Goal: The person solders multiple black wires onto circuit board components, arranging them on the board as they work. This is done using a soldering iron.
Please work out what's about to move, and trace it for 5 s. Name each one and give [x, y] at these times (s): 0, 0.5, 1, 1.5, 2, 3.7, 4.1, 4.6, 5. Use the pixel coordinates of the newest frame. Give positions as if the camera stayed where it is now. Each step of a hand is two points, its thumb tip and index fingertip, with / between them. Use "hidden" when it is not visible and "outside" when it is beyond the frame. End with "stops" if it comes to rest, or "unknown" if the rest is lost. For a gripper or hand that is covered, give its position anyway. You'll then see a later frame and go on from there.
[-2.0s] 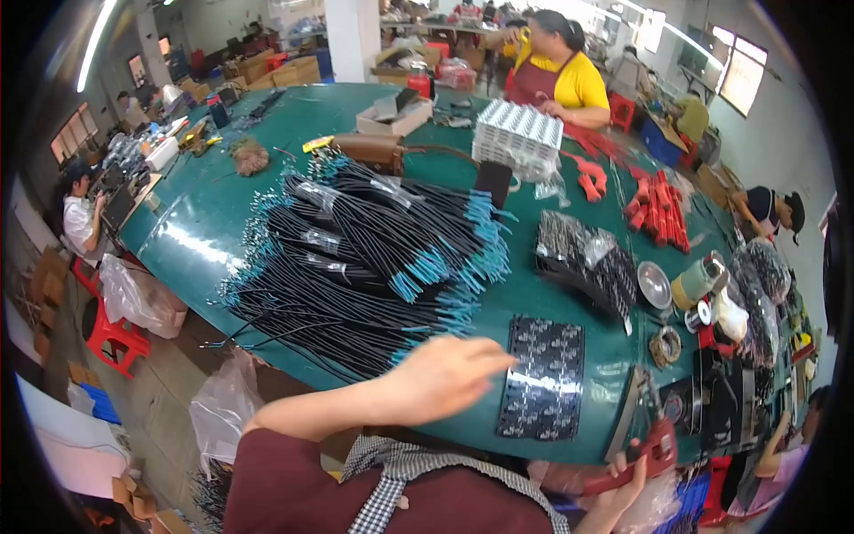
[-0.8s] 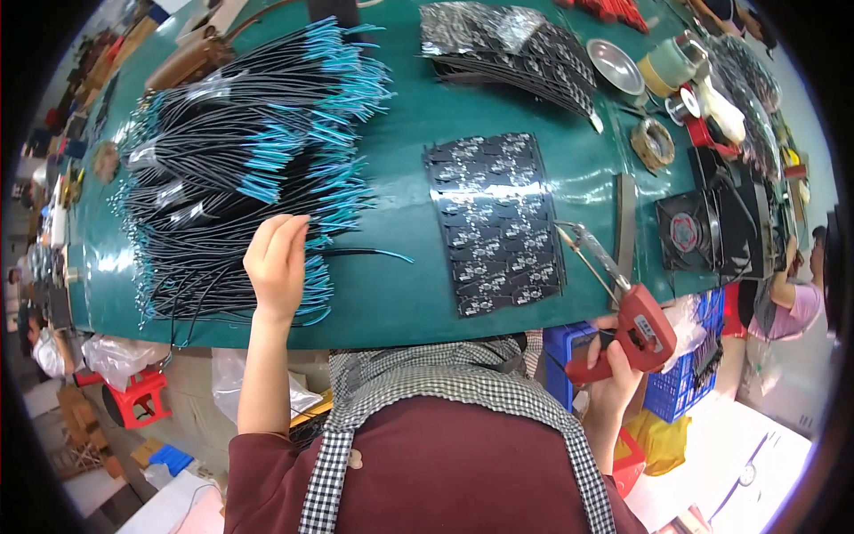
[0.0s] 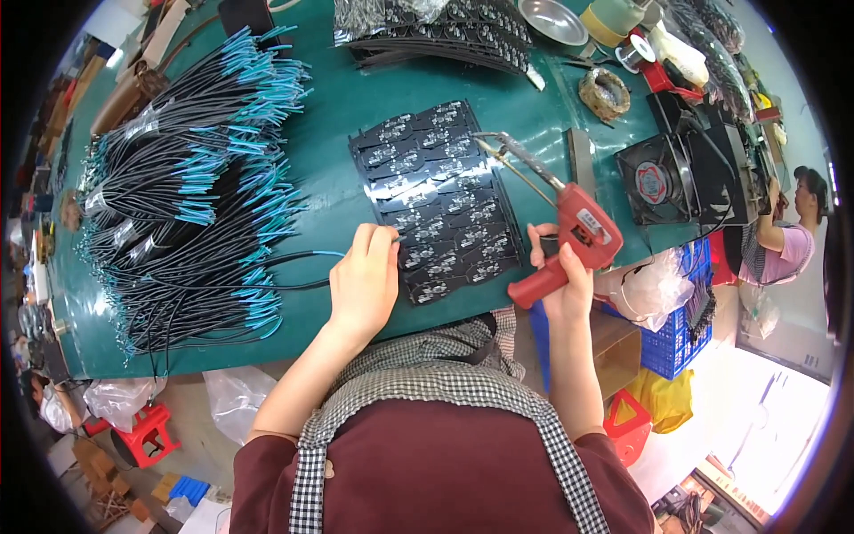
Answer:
red soldering gun: [584, 223] [579, 169] [569, 183] [585, 153] [535, 189] [546, 203] [540, 218] [546, 224] [552, 230]
black circuit board panel: [436, 203] [433, 197] [447, 217] [444, 209] [451, 212] stops
black wire with blue ends: [300, 286] [290, 287] [301, 300] [277, 259] [299, 207] stops
left hand: [394, 251]/[393, 242] [361, 203]/[357, 199] [404, 254]/[399, 243] [373, 166]/[377, 148] [380, 186]/[392, 160] [386, 196]/[397, 174] stops
right hand: [565, 243]/[562, 212] [563, 192]/[554, 163] [558, 210]/[543, 180] [577, 179]/[558, 154] [515, 216]/[515, 188] [526, 231]/[527, 198] [516, 246]/[514, 228] [521, 249]/[519, 225] [529, 258]/[528, 227]

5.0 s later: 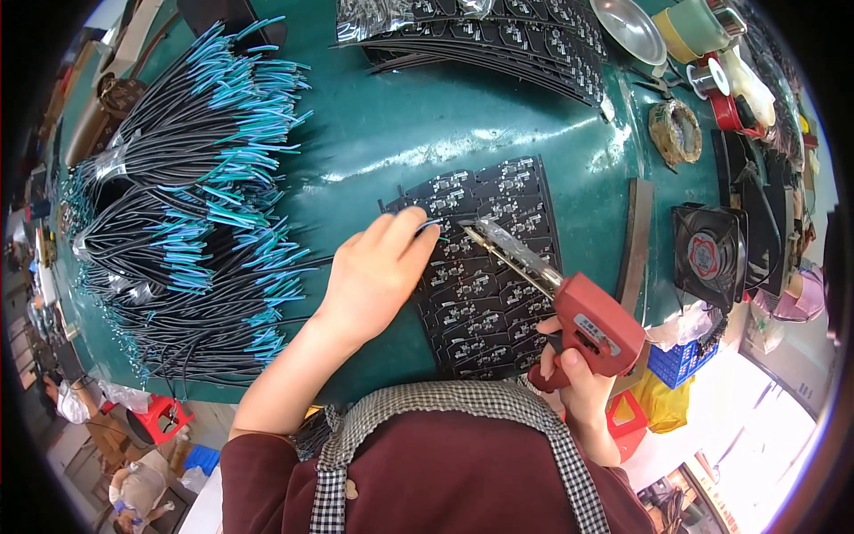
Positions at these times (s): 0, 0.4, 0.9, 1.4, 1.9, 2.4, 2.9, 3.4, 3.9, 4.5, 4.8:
red soldering gun: [594, 319] [585, 324] [581, 323] [621, 328] [629, 340] [631, 335] [589, 342] [580, 344] [569, 357] [583, 359] [583, 365]
black wire with blue ends: [312, 263] [312, 267] [315, 266] [331, 259] stops
black wire with blue ends: hidden hidden hidden hidden hidden [314, 280] [311, 301] stops
left hand: [413, 255]/[431, 232] [434, 248]/[423, 243] [431, 246]/[422, 241] [439, 238]/[431, 235] [272, 253]/[257, 244] [334, 284]/[336, 276] [423, 289]/[441, 267] stops
right hand: [564, 353]/[568, 303] [556, 355]/[559, 307] [548, 353]/[549, 328] [592, 357]/[602, 310] [604, 365]/[617, 321] [607, 363]/[617, 315] [564, 374]/[562, 329] [554, 373]/[548, 342] [529, 387]/[543, 333] [554, 388]/[551, 341] [553, 394]/[557, 343]

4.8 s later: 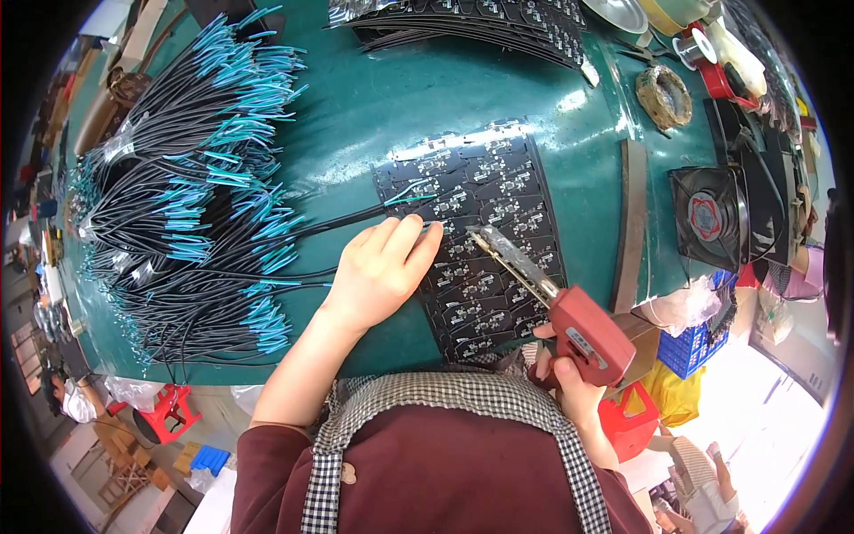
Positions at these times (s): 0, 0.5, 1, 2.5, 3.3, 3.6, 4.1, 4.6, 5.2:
red soldering gun: [587, 331] [581, 328] [572, 332] [604, 341] [590, 346] [582, 345] [568, 353] [581, 358] [574, 357]
black wire with blue ends: [310, 275] [314, 270] [317, 267] [333, 255] stops
black wire with blue ends: hidden hidden hidden [236, 268] [316, 270] [319, 270] [321, 272] [323, 272] [328, 277]
left hand: [415, 253]/[436, 226] [436, 246]/[435, 240] [437, 244]/[433, 242] [269, 240]/[264, 230] [435, 283]/[447, 264] [434, 287]/[448, 267] [436, 289]/[448, 268] [434, 292]/[452, 272] [439, 298]/[453, 279]
right hand: [557, 362]/[560, 312] [549, 360]/[552, 314] [540, 358]/[536, 333] [578, 367]/[587, 319] [566, 375]/[563, 329] [557, 373]/[554, 335] [535, 376]/[544, 335] [555, 385]/[555, 339] [546, 384]/[547, 347]

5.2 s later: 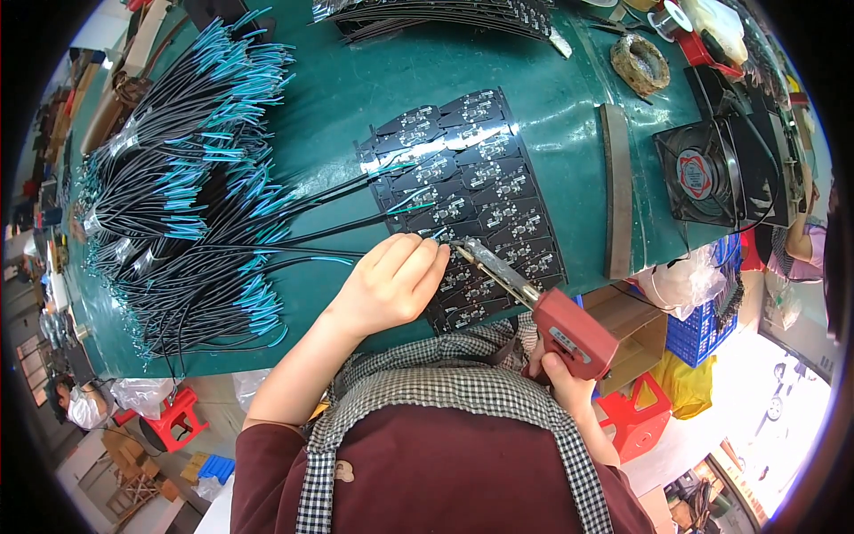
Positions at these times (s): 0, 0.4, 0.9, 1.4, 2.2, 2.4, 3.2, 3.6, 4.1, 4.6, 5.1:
red soldering gun: [571, 330] [582, 330] [592, 329] [605, 339] [583, 356] [579, 358] [583, 352] [579, 350] [581, 349] [606, 345] [600, 350]
black wire with blue ends: [287, 263] [287, 263] [288, 252] [311, 299] [321, 305] [320, 306] [322, 299] [323, 298] [325, 300] [335, 285] [335, 285]
left hand: [426, 271]/[438, 250] [427, 270]/[443, 249] [329, 272]/[335, 256] [422, 291]/[440, 280] [434, 304]/[451, 287] [435, 304]/[452, 286] [443, 288]/[451, 277] [441, 282]/[448, 274] [444, 281]/[447, 274] [318, 257]/[313, 251] [273, 243]/[271, 232]
right hand: [543, 357]/[543, 322] [556, 359]/[558, 314] [567, 356]/[568, 314] [577, 366]/[585, 318] [560, 387]/[555, 350] [552, 387]/[551, 355] [558, 385]/[558, 332] [547, 384]/[550, 339] [546, 383]/[557, 329] [583, 371]/[586, 328] [579, 375]/[582, 331]

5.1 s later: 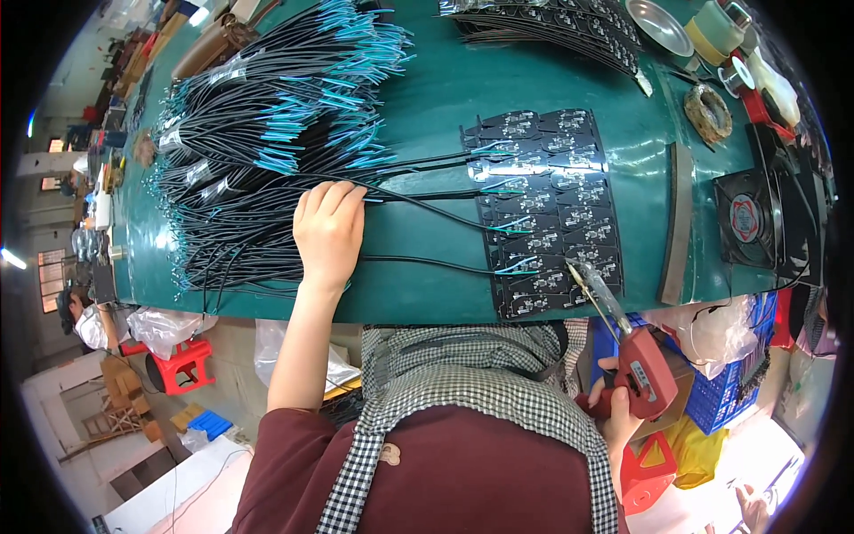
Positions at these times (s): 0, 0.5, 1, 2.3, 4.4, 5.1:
red soldering gun: [642, 370] [646, 368] [625, 402] [625, 399] [665, 380] [677, 318]
black wire with blue ends: [327, 200] [326, 226] [403, 288] [403, 282] [408, 276] [408, 276]
black wire with blue ends: hidden hidden hidden hidden [375, 211] [392, 239]
left hand: [358, 201]/[360, 190] [369, 229]/[378, 212] [504, 325]/[525, 311] [513, 316]/[530, 307] [370, 221]/[371, 216] [458, 293]/[465, 293]
right hand: [620, 389]/[627, 352] [623, 387]/[628, 352] [602, 425]/[610, 380] [600, 423]/[607, 376] [645, 402]/[649, 359] [674, 336]/[667, 285]

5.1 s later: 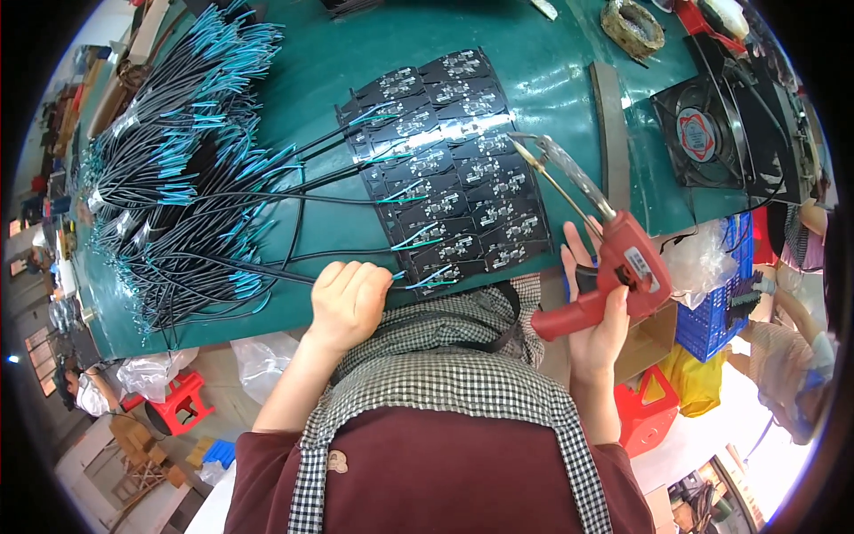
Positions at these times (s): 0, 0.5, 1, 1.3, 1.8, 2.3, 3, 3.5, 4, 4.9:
red soldering gun: [631, 262] [635, 315] [611, 355] [605, 355] [612, 360] [605, 356] [611, 356] [605, 365] [600, 365] [628, 341]
black wire with blue ends: [294, 240] [296, 243] [322, 260] [324, 257] [323, 259] [324, 259] [323, 258] [327, 258] [326, 260] [311, 264]
left hand: [376, 278]/[380, 277] [453, 285]/[469, 271] [469, 277]/[497, 255] [468, 276]/[495, 254] [469, 275]/[496, 253] [467, 278]/[498, 253] [467, 277]/[497, 250] [471, 280]/[496, 260] [473, 286]/[498, 270] [450, 264]/[455, 249]
right hand: [628, 287]/[615, 225] [620, 345]/[613, 288] [588, 383]/[587, 333] [578, 382]/[578, 341] [585, 388]/[588, 334] [582, 384]/[579, 338] [589, 382]/[585, 330] [583, 391]/[579, 344] [579, 387]/[566, 365] [613, 366]/[611, 323]

